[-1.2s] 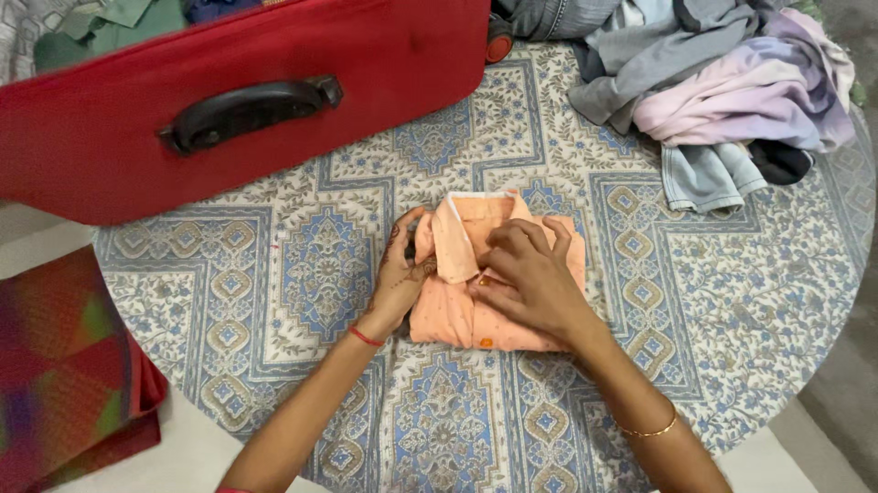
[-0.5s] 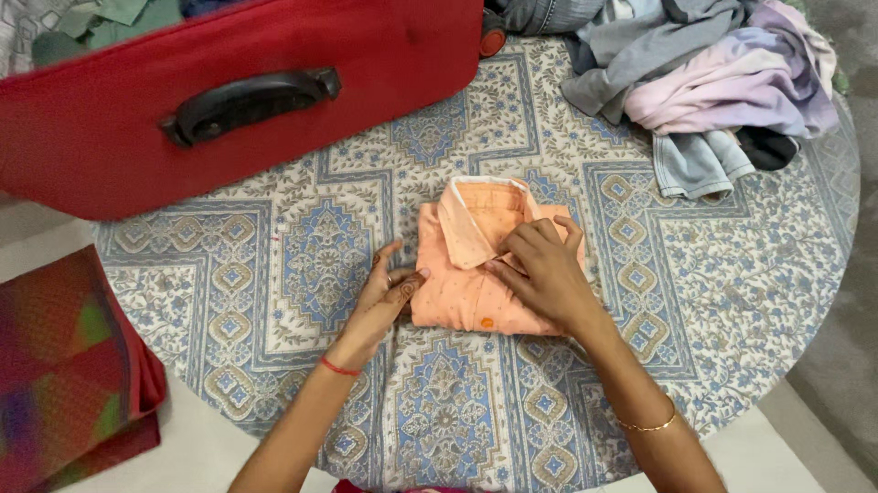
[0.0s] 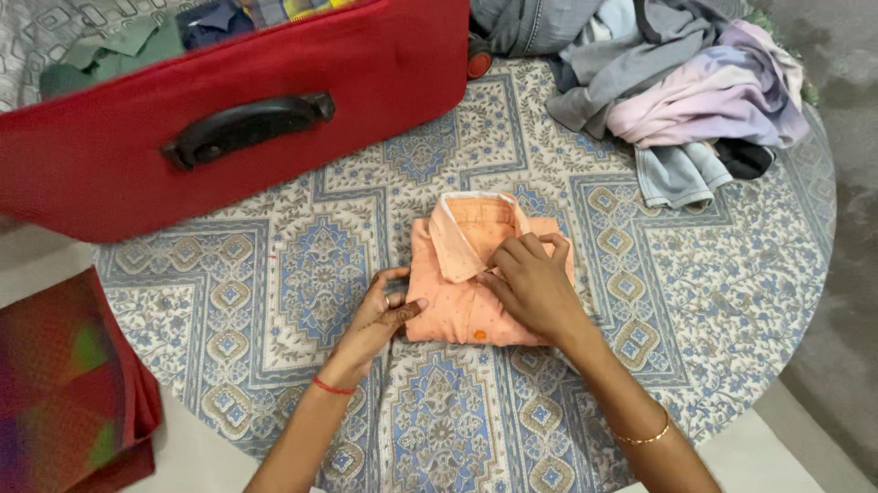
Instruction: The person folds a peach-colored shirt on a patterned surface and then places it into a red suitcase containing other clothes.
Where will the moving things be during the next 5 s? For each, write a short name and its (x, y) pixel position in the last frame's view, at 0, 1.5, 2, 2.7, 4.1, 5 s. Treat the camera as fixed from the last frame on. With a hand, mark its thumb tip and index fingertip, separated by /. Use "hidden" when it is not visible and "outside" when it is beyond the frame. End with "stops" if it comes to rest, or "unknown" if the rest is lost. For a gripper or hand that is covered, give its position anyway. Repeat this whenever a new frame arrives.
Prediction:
folded peach collared shirt: (488, 277) (488, 270) (490, 271) (487, 273) (482, 312) outside
left hand: (422, 304)/(409, 272) (423, 210)/(419, 203) (464, 258)/(447, 213) (410, 301)/(375, 267) (419, 315)/(418, 282) outside
right hand: (483, 279)/(495, 270) (537, 223)/(546, 221) (498, 265)/(521, 216) (563, 282)/(587, 263) (566, 300)/(556, 261) outside

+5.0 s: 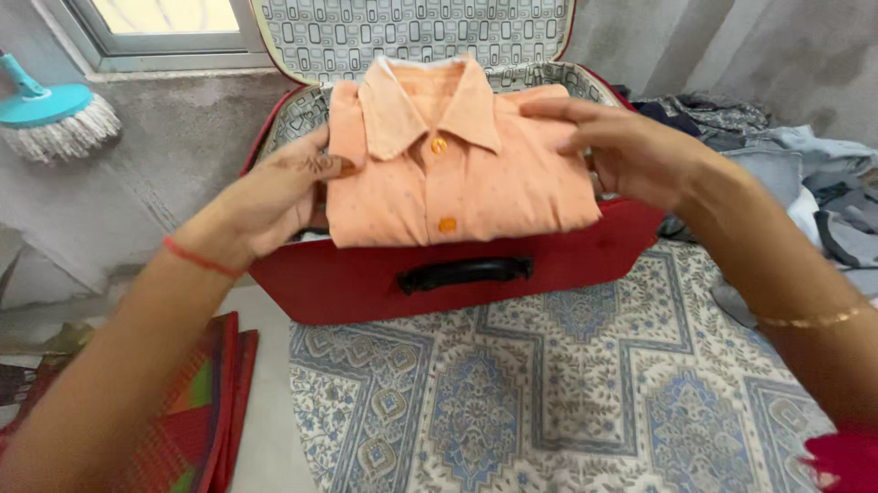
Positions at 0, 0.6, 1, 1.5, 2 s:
folded peach collared shirt: (456, 157) (396, 184) (399, 180) (400, 184) (394, 188)
left hand: (354, 159)/(372, 123) (349, 193)/(353, 173) (355, 184)/(355, 162) (354, 178)/(345, 152) (374, 226)/(389, 212)
right hand: (561, 147)/(520, 114) (442, 174)/(427, 162) (447, 180)/(431, 167) (446, 182)/(435, 164) (431, 219)/(417, 208)

